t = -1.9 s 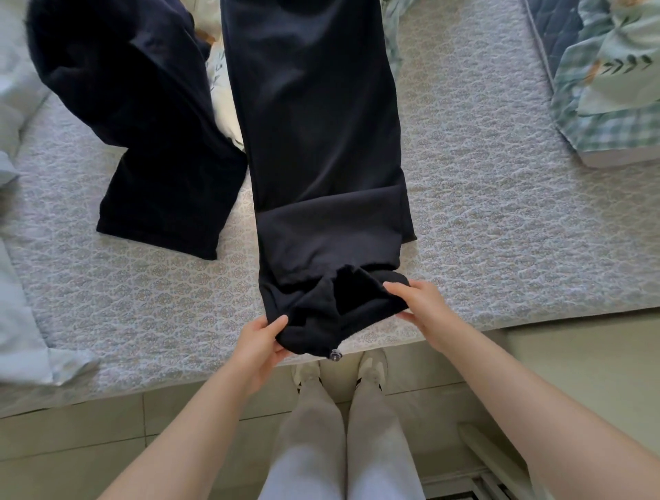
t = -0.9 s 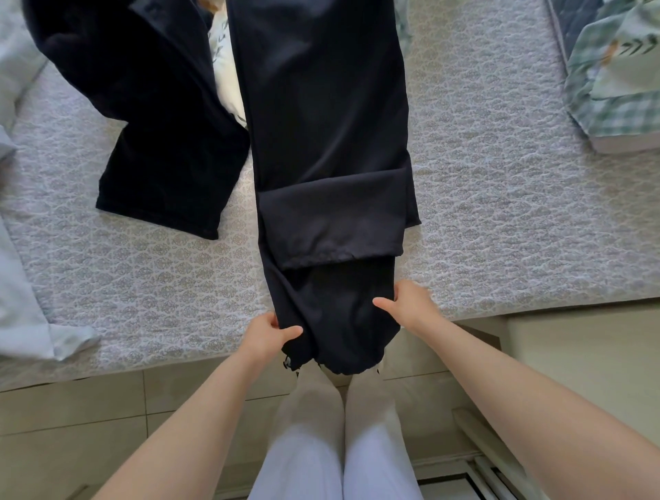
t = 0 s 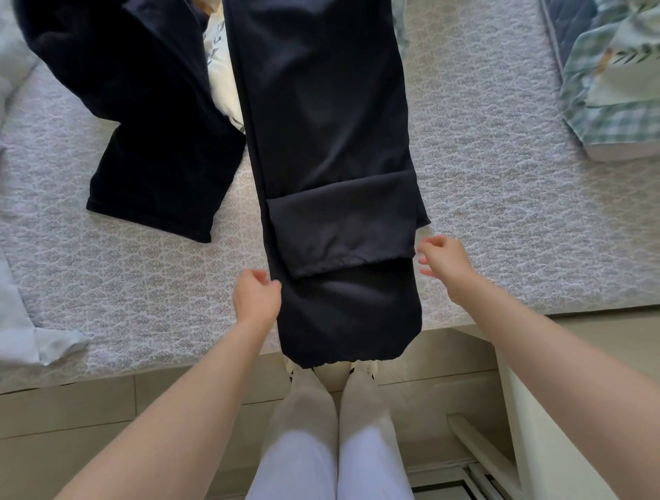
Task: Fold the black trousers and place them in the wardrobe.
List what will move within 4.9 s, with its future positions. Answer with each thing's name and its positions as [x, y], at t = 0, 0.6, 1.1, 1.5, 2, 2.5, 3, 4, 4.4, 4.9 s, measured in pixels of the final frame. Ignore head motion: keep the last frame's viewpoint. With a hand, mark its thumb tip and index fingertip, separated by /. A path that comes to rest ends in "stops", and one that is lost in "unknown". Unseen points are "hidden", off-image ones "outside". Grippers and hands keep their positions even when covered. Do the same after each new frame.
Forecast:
black trousers: [328, 134] [330, 136] [332, 164] [330, 157] [327, 147] [324, 146] [325, 149] [326, 166] [327, 128] [320, 102]
left hand: [272, 282]/[264, 272] [297, 269]/[294, 271] [297, 372]/[290, 355] [300, 357]/[299, 350] [274, 296]/[268, 308] [263, 306]/[264, 314] [278, 346]/[293, 337] [276, 349]/[279, 368] [270, 275]/[268, 273] [280, 238]/[273, 237]
right hand: [421, 244]/[420, 243] [408, 281]/[402, 282] [430, 367]/[423, 370] [434, 316]/[432, 315] [415, 295]/[412, 297] [413, 324]/[410, 326] [407, 330]/[400, 318] [409, 338]/[405, 337] [413, 251]/[408, 251] [396, 222]/[403, 225]

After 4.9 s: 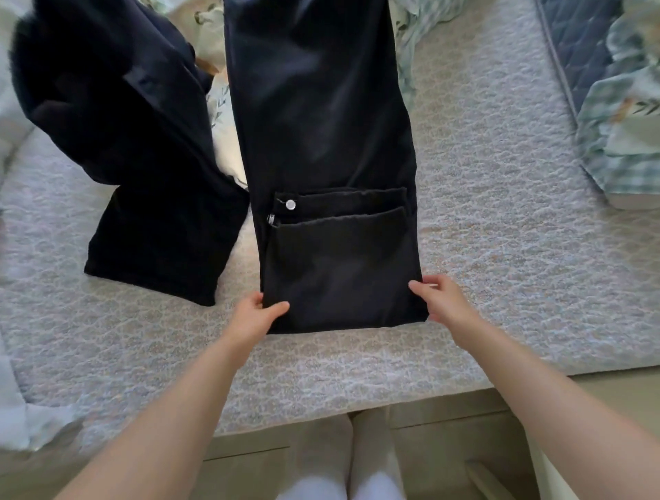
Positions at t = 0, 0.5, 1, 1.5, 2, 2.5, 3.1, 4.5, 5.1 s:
black trousers: [328, 160] [332, 182] [356, 251] [363, 260] [358, 259] [355, 234] [338, 213] [341, 218] [347, 217]
left hand: [289, 302]/[281, 298] [290, 328]/[294, 325] [319, 454]/[325, 469] [329, 489]/[323, 454] outside [294, 416]/[291, 425] [303, 299]/[299, 289] [390, 297]/[389, 300] [376, 300]/[390, 292]
right hand: [411, 282]/[418, 282] [427, 305]/[430, 323] [472, 415]/[478, 429] [481, 464]/[451, 409] [510, 470]/[491, 467] [487, 364]/[484, 364] [423, 264]/[420, 265] [434, 243]/[437, 245] [432, 242]/[442, 247]

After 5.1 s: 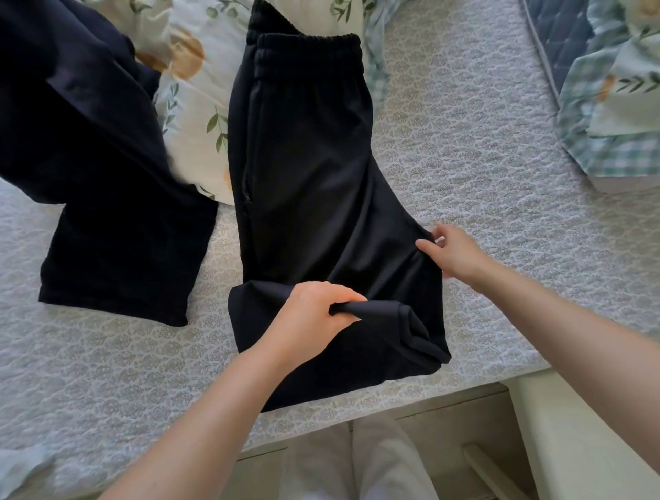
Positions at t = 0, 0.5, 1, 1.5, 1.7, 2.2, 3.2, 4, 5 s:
left hand: [357, 313]/[371, 303] [386, 299]/[396, 292] [401, 279]/[398, 277] [395, 277]/[394, 270] [402, 275]/[399, 264] [398, 277]/[389, 273] [364, 265]/[346, 259] [252, 273]/[261, 245] [249, 279]/[304, 274]
right hand: [415, 241]/[425, 245] [365, 231]/[367, 259] [397, 248]/[385, 240] [439, 233]/[438, 231] [452, 228]/[455, 228] [426, 235]/[433, 237] [366, 232]/[376, 255] [404, 229]/[394, 219] [401, 255]/[360, 270]

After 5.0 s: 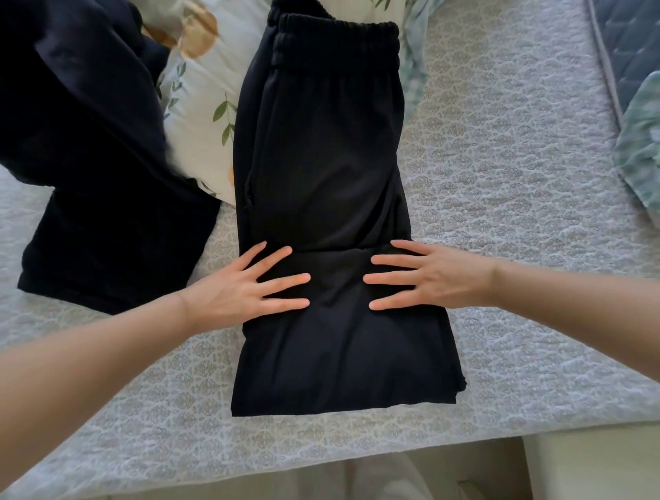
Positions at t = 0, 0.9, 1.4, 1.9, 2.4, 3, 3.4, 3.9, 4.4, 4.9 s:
black trousers: [330, 227] [436, 354] [415, 285] [417, 294] [418, 272] [418, 268] [409, 268] [426, 278] [428, 355] outside
left hand: [247, 288]/[308, 290] [357, 407]/[385, 402] [347, 318]/[347, 319] [339, 319]/[319, 306] [326, 201]/[325, 196] [311, 191]/[314, 215] [357, 273]/[325, 262] [343, 273]/[336, 260] [284, 356]/[280, 339] outside
right hand: [419, 280]/[371, 293] [531, 388]/[497, 378] [492, 298]/[482, 292] [510, 288]/[518, 247] [489, 175]/[493, 185] [476, 223]/[511, 195] [487, 208]/[489, 198] [505, 233]/[493, 236] [548, 281]/[538, 279] outside

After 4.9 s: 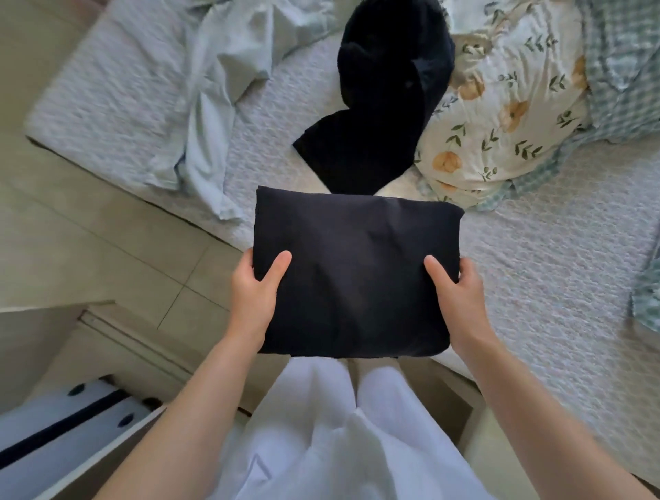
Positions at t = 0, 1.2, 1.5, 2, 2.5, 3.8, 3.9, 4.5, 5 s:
black trousers: [356, 274] outside outside outside outside outside outside outside outside
left hand: [286, 251]/[281, 240] outside outside unknown
right hand: [429, 255]/[434, 255] outside outside outside outside outside outside outside outside

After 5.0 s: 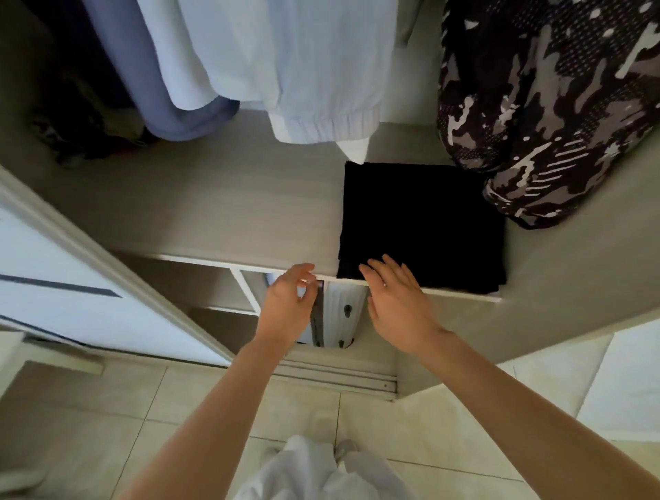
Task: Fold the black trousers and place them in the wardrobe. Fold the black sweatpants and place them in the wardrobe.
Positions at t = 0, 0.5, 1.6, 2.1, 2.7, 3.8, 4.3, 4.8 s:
left hand: [311, 280]/[313, 266] [166, 381]/[170, 369] outside outside outside outside unknown
right hand: [376, 306]/[366, 267] [212, 359]/[202, 336] outside outside outside outside unknown

